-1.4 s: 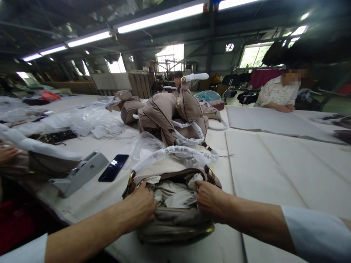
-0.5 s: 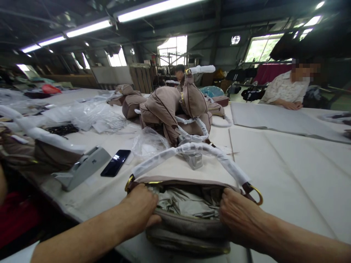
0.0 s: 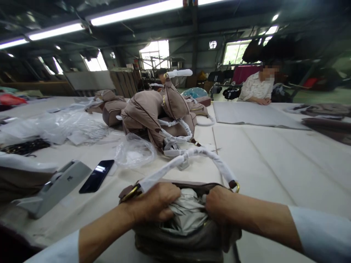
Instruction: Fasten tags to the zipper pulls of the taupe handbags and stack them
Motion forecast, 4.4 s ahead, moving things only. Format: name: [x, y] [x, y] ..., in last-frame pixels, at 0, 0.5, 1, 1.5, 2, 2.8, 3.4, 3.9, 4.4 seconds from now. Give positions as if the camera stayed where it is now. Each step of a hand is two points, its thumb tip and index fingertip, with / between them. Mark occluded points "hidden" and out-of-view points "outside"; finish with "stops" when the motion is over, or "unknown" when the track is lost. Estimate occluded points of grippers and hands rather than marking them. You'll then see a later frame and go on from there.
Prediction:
taupe handbag with white-wrapped handle: [181, 225] [179, 230] [180, 222] [173, 209] [171, 209] [174, 215] [168, 217] [170, 221] [176, 219]
crumpled stuffing paper: [186, 210] [178, 211] [177, 205] [184, 195] [156, 198] [155, 202] stops
left hand: [169, 208]/[172, 206] [152, 239]/[146, 228] [144, 223]/[140, 220] [170, 206]/[174, 194] [199, 196]/[199, 192] [208, 201]/[210, 197] [213, 204]/[217, 210] [185, 201]/[188, 206] [161, 198]/[163, 202]
right hand: [220, 237]/[222, 220] [234, 253]/[236, 235] [232, 226]/[235, 235] [233, 209]/[236, 184] [215, 176]/[214, 181] [221, 184]/[215, 188] [215, 191]/[211, 191] [204, 198]/[204, 206] unknown

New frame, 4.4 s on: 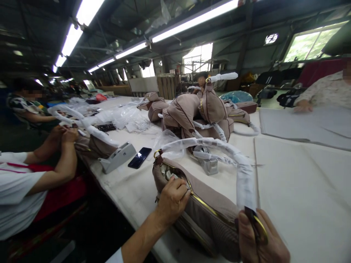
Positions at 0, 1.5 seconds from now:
left hand: [188, 191]/[189, 195] [165, 211]/[174, 208]

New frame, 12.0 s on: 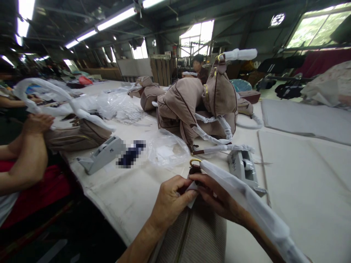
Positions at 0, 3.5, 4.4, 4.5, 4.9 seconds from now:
taupe handbag with white-wrapped handle: [195, 230] [196, 208] [201, 218] [205, 216] [207, 216]
small white paper tag: [192, 193] [172, 180] [181, 182] [183, 182] [188, 184]
left hand: [195, 190]/[196, 191] [175, 179]/[176, 178] [186, 184]/[180, 181] [188, 185]/[181, 183] [192, 188]/[185, 185]
right hand: [202, 190]/[192, 176] [185, 174]/[183, 173] [186, 180]/[191, 184] [212, 175]/[210, 174] [264, 182]/[263, 188]

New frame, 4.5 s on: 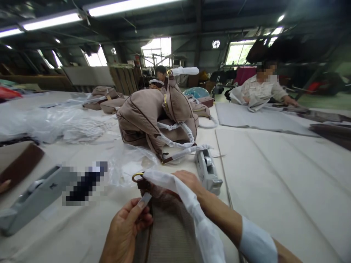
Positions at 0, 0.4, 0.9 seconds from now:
left hand: [149, 202]/[143, 202] [153, 204]/[148, 202] [155, 206]/[149, 204]
right hand: [171, 184]/[171, 183] [219, 175]/[219, 180] [222, 191]/[225, 191]

